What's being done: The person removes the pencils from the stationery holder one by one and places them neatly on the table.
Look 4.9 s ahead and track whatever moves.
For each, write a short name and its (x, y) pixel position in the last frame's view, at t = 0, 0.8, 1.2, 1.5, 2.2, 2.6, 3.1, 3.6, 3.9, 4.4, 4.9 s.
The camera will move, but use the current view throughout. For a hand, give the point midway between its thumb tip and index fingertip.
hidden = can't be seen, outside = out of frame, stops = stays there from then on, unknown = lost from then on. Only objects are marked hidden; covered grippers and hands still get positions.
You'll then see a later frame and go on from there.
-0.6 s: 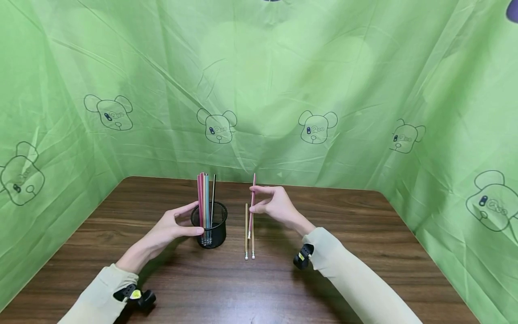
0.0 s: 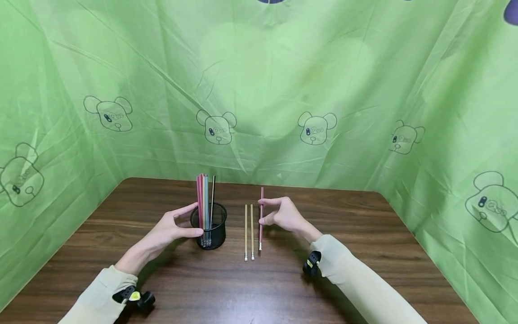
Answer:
pink pencil: (261, 219) (260, 227) (260, 228) (260, 229) stops
right hand: (257, 214) (256, 222) stops

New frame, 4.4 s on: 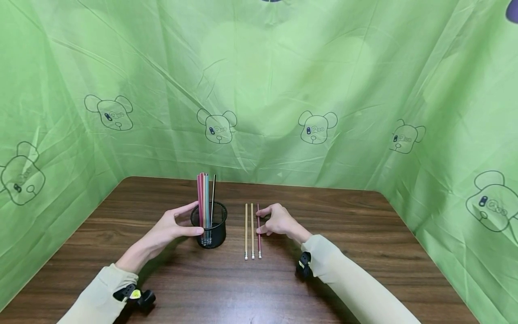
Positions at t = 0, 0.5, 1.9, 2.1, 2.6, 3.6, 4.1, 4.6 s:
right hand: (255, 225) (256, 223) (227, 204) (220, 202) (211, 202) (206, 204) (205, 207) (212, 195)

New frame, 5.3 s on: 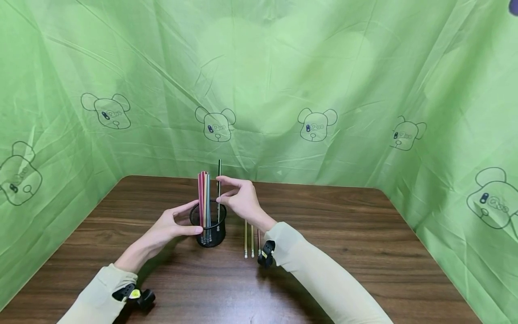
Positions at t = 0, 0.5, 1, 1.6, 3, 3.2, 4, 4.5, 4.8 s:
black pencil: (219, 195) (219, 191) (221, 182) (235, 185) (266, 222) (266, 224) (265, 224) (265, 228) (265, 230)
right hand: (214, 189) (214, 184) (217, 174) (231, 177) (263, 215) (264, 218) (262, 218) (262, 222) (261, 223)

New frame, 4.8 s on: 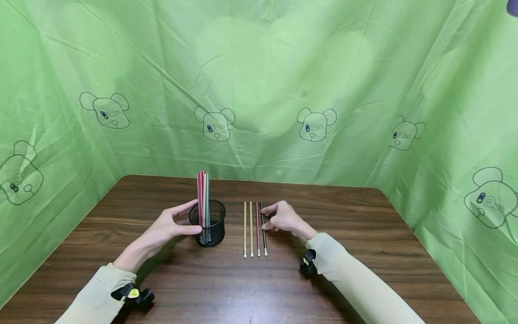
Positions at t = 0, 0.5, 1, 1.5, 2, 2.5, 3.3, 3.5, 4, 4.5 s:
right hand: (260, 222) (261, 224) (261, 225) (261, 224) (261, 225) (261, 224) (263, 219) (260, 217) (248, 212) (233, 207)

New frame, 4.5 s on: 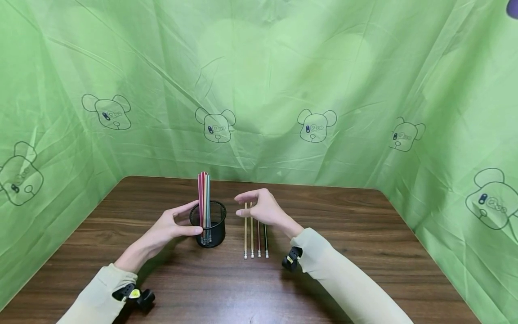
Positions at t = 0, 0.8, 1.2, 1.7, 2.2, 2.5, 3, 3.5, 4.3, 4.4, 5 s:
pink pencil: hidden hidden hidden (208, 201) (209, 202) (209, 202) (212, 202) (216, 199) (219, 198) (219, 197) (221, 190)
right hand: (233, 207) (210, 203) (204, 204) (204, 203) (204, 203) (203, 205) (206, 202) (210, 196) (213, 191) (213, 190) (216, 181)

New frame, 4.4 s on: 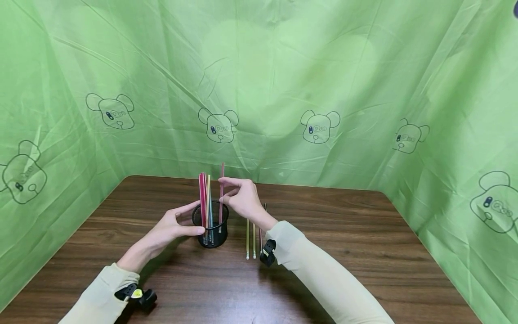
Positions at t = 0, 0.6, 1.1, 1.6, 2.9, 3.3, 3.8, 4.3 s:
pink pencil: (222, 197) (224, 191) (228, 184) (242, 192) (276, 223) (276, 225) (275, 227) (275, 229)
right hand: (216, 190) (219, 181) (224, 176) (239, 183) (273, 215) (274, 219) stops

